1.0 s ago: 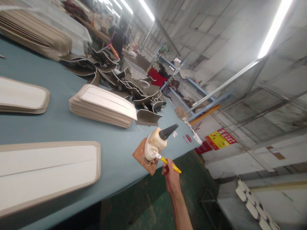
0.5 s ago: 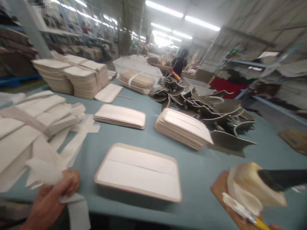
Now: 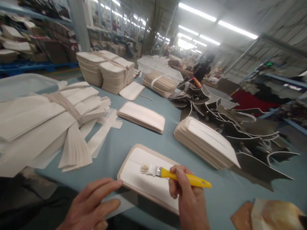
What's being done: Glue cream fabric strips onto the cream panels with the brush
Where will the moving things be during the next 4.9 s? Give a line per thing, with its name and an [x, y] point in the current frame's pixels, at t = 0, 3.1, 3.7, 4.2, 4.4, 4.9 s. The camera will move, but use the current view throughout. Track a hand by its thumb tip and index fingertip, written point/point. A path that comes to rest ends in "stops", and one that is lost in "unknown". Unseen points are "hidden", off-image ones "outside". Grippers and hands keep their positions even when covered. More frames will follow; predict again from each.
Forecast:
yellow-handled glue brush: [174, 176] [159, 167] [221, 206] outside [190, 204] [184, 190]
cream fabric strip: [118, 204] [112, 218] [118, 217] [124, 216] [126, 215] outside
left hand: [103, 213]/[117, 202] [113, 198]/[126, 184] unknown
right hand: [180, 165]/[170, 174] [159, 159]/[154, 166] [223, 196]/[216, 203] [226, 213]/[210, 205] [167, 211]/[171, 209] [166, 196]/[177, 203]

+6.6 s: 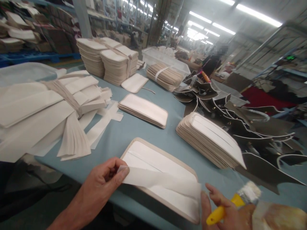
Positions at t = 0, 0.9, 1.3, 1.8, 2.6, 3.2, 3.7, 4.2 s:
yellow-handled glue brush: [233, 204] [146, 154] [143, 151] [144, 150] [144, 148] [143, 147] [163, 154] [170, 159]
cream fabric strip: [161, 182] [164, 179] [162, 175] [165, 175] [166, 174] [168, 175] [150, 166] [153, 168]
left hand: [130, 168]/[123, 179] [113, 171]/[116, 166] [111, 166]/[116, 163] [112, 165]/[116, 162] [117, 165]/[125, 162] [123, 161]/[133, 153] [121, 165]/[132, 156] [120, 165]/[129, 158]
right hand: [202, 190]/[209, 198] [139, 159]/[137, 161] [138, 153]/[135, 155] [140, 156]/[136, 153] [142, 159]/[136, 151] [141, 159]/[136, 150] [156, 157]/[155, 157] [161, 161]/[162, 163]

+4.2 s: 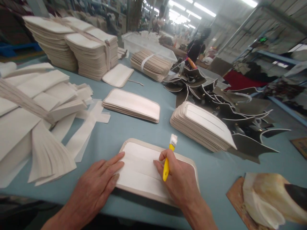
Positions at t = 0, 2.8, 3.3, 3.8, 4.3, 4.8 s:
yellow-handled glue brush: [169, 157] [209, 173] [215, 171] [207, 180] [154, 156] [201, 173]
right hand: [160, 161]/[161, 162] [198, 171]/[197, 176] [207, 174]/[204, 176] [196, 184]/[195, 190] [150, 167]/[146, 165] [194, 180]/[192, 185]

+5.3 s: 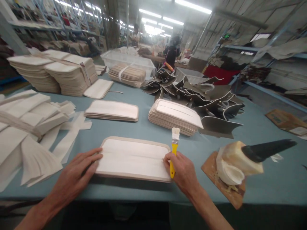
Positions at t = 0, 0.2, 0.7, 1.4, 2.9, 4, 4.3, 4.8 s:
yellow-handled glue brush: [174, 153] [174, 149] [133, 131] [155, 137] [165, 140] [163, 141] [162, 138] [161, 139]
left hand: [96, 167]/[102, 159] [97, 163]/[101, 157] [109, 149]/[113, 141] unknown
right hand: [169, 159]/[167, 163] [166, 155]/[164, 158] [124, 138]/[121, 135] [151, 145]/[147, 140] [159, 144]/[157, 144] [158, 143]/[155, 145] [156, 143]/[154, 144] [155, 144]/[153, 145]

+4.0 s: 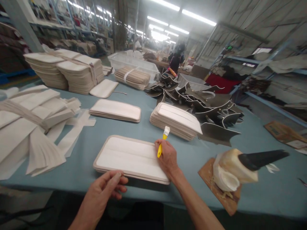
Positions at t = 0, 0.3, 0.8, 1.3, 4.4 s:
yellow-handled glue brush: [163, 142] [162, 140] [161, 140] [158, 138] [160, 151]
cream fabric strip: [133, 156] [133, 156] [135, 153] [135, 153] [115, 108]
cream panel with beige border: [133, 157] [133, 157] [135, 155] [135, 154] [115, 108]
left hand: [122, 173]/[123, 176] [129, 173]/[129, 178] [127, 169]/[125, 169] [120, 169]/[117, 169] [96, 132]/[97, 135]
right hand: [158, 144]/[155, 145] [156, 144]/[154, 145] [155, 144]/[153, 146] [152, 143]/[151, 144] [150, 158]/[151, 157]

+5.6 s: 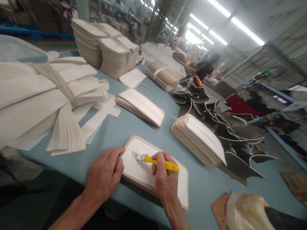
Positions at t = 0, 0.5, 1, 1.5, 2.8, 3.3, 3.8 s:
yellow-handled glue brush: [154, 162] [204, 187] [214, 194] [149, 156] [218, 199] [188, 180] [180, 159]
right hand: [159, 151]/[153, 162] [210, 178]/[202, 187] [217, 182]/[207, 191] [154, 145]/[146, 156] [216, 192]/[214, 203] [182, 170]/[189, 187] [182, 150]/[173, 159]

